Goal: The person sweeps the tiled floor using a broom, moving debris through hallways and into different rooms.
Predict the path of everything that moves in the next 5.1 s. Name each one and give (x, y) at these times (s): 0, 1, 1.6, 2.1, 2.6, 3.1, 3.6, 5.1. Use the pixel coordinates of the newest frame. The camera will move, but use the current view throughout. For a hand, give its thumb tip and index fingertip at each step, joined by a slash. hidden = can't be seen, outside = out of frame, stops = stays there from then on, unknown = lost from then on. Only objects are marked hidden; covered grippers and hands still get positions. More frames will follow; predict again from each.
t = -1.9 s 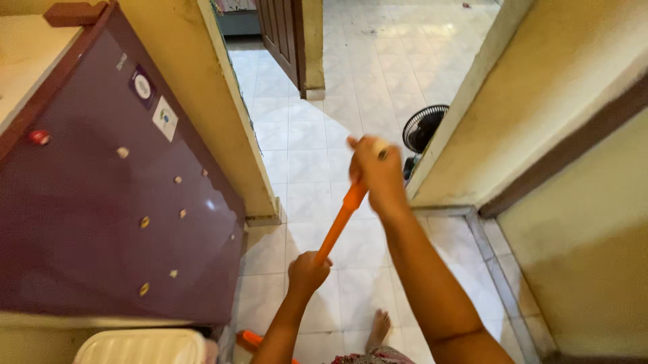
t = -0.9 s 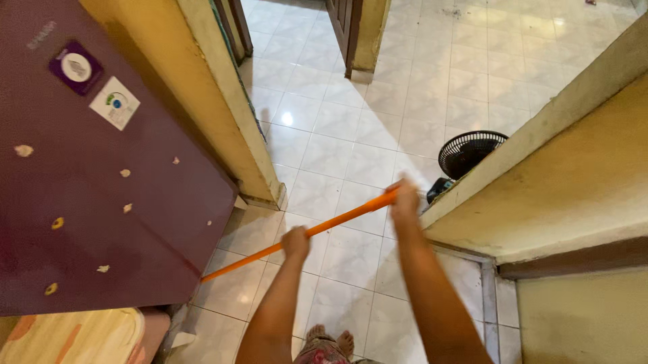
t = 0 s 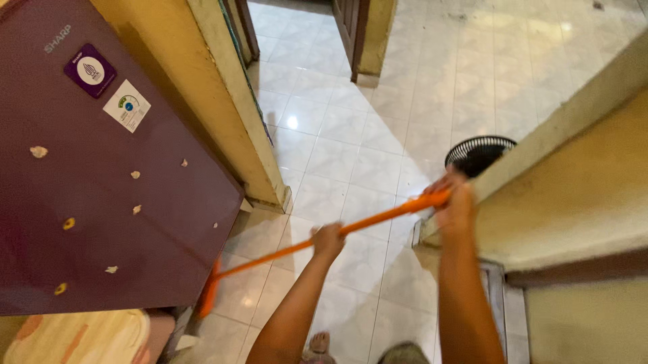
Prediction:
orange broom: (316, 241) (334, 233) (403, 232) (343, 235) (300, 242) (288, 268) (292, 286) outside
left hand: (343, 235)/(342, 232) (341, 236)/(336, 232) (410, 219)/(400, 224) (362, 231)/(360, 230) (330, 229)/(339, 222) (337, 245)/(347, 232) (311, 267)/(317, 265) outside
right hand: (454, 171)/(447, 184) (423, 226)/(418, 232) (568, 149)/(552, 155) (426, 207)/(420, 215) (445, 196)/(444, 212) (480, 230)/(478, 250) (393, 205)/(384, 235) outside

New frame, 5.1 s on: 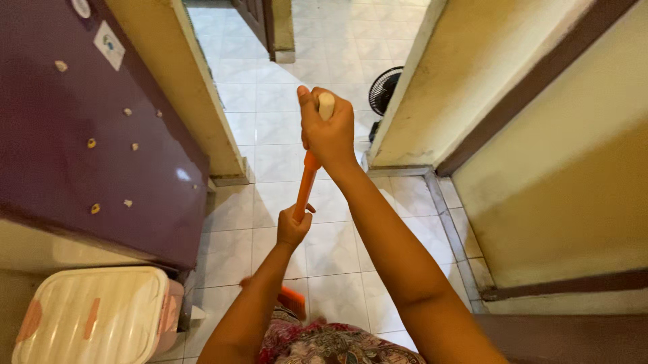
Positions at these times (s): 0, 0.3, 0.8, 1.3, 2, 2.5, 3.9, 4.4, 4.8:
orange broom: (300, 210) (309, 198) (334, 244) (316, 263) outside outside outside outside outside
left hand: (307, 215)/(312, 214) (316, 202)/(316, 203) (349, 233)/(353, 223) (331, 250)/(339, 243) outside outside outside outside outside
right hand: (299, 85)/(312, 118) (305, 136)/(314, 163) (462, 165)/(457, 173) (335, 291)/(328, 321) outside outside outside outside outside

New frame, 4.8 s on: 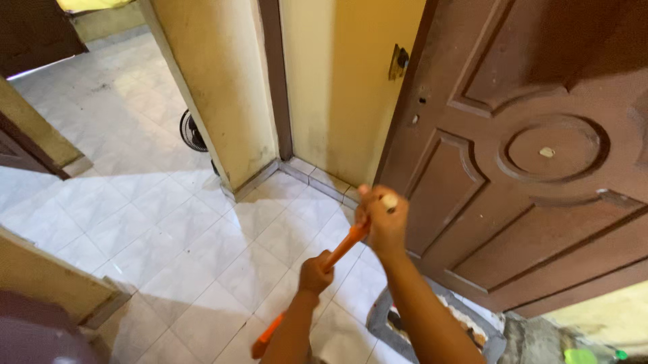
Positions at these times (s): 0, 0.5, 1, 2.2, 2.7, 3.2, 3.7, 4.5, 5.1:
orange broom: (328, 263) (332, 198) (352, 184) (419, 163) (391, 166) (331, 139) (316, 109) (346, 156) (355, 203)
brown carved wooden door: (545, 153) (545, 153) (545, 153) (545, 153) (545, 153) (554, 164) (569, 180) (575, 194) (647, 286)
left hand: (331, 264)/(330, 261) (340, 211)/(340, 210) (360, 207)/(360, 208) (428, 188)/(426, 188) (394, 183)/(394, 183) (332, 135)/(328, 134) (316, 113)/(316, 109) (343, 157)/(342, 159) (351, 205)/(354, 206)
right hand: (365, 190)/(369, 210) (410, 112)/(397, 119) (389, 104)/(392, 120) (490, 49)/(495, 68) (457, 91)/(460, 109) (383, 105)/(387, 95) (397, 121)/(406, 115) (379, 195)/(392, 188) (405, 293)/(421, 297)

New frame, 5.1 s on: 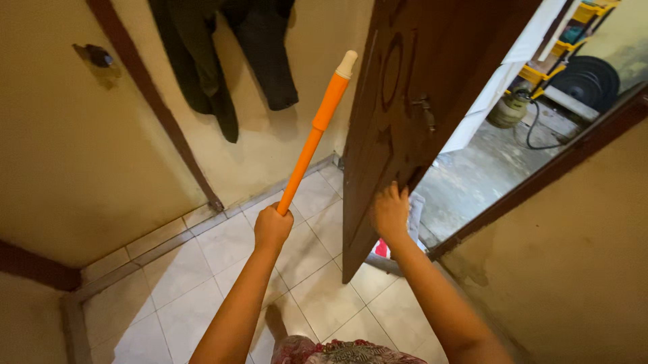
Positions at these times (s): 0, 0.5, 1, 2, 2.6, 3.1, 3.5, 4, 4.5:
orange broom: (285, 204) (310, 189) (337, 125) (318, 112) (345, 70) (354, 51) (346, 71) (352, 64) (306, 98)
brown carved wooden door: (405, 81) (435, 85) (440, 80) stops
left hand: (286, 209)/(285, 208) (310, 193)/(309, 191) (343, 141)/(342, 138) (321, 130)/(321, 131) (348, 89)/(349, 89) (355, 71)/(356, 72) (345, 92)/(342, 88) (351, 86)/(349, 82) (304, 117)/(301, 112)
right hand: (374, 206)/(381, 196) (417, 193)/(431, 184) outside/(389, 5) (372, 19)/(368, 31) outside outside outside outside (336, 18)/(335, 24)

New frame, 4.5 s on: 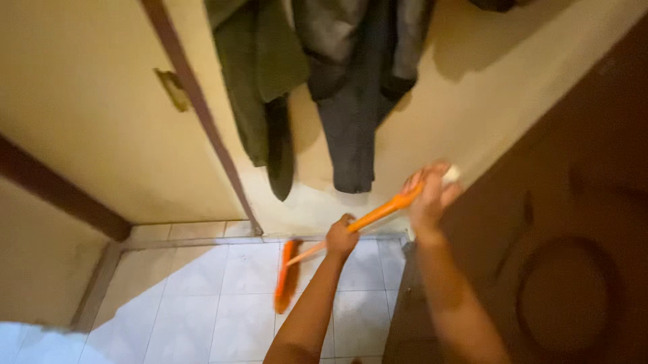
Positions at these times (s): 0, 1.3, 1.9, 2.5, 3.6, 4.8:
orange broom: (352, 227) (258, 290) (242, 346) (251, 283) (261, 216) (201, 175)
left hand: (354, 228)/(353, 220) (275, 272)/(273, 259) (266, 308)/(271, 296) (267, 264)/(266, 263) (266, 214)/(264, 208) (223, 184)/(227, 177)
right hand: (435, 165)/(430, 172) (329, 222)/(322, 238) (157, 275)/(183, 296) (316, 194)/(324, 215) (301, 126)/(310, 140) (160, 27)/(173, 49)

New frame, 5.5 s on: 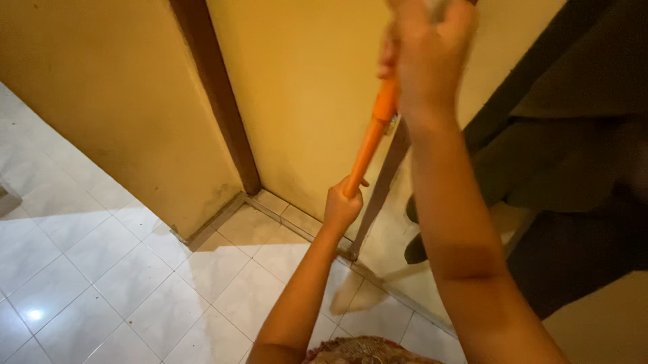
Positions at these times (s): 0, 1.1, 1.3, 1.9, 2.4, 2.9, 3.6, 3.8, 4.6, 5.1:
orange broom: (351, 189) (318, 184) (324, 196) (303, 149) (257, 158) (233, 121) (205, 113) (214, 96) (172, 138) (166, 189)
left hand: (355, 189)/(361, 186) (323, 189)/(327, 187) (333, 202)/(338, 202) (302, 161)/(306, 150) (257, 171)/(254, 167) (245, 139)/(248, 130) (218, 129)/(215, 126) (230, 118)/(230, 117) (183, 154)/(183, 152) (183, 204)/(162, 205)
right hand: outside/(398, 30) (345, 33)/(350, 50) (306, 72)/(306, 91) (304, 12)/(301, 28) (259, 75)/(271, 90) (190, 20)/(208, 40) (173, 18)/(173, 22) outside/(182, 1) (153, 29)/(173, 46) (56, 121)/(70, 127)

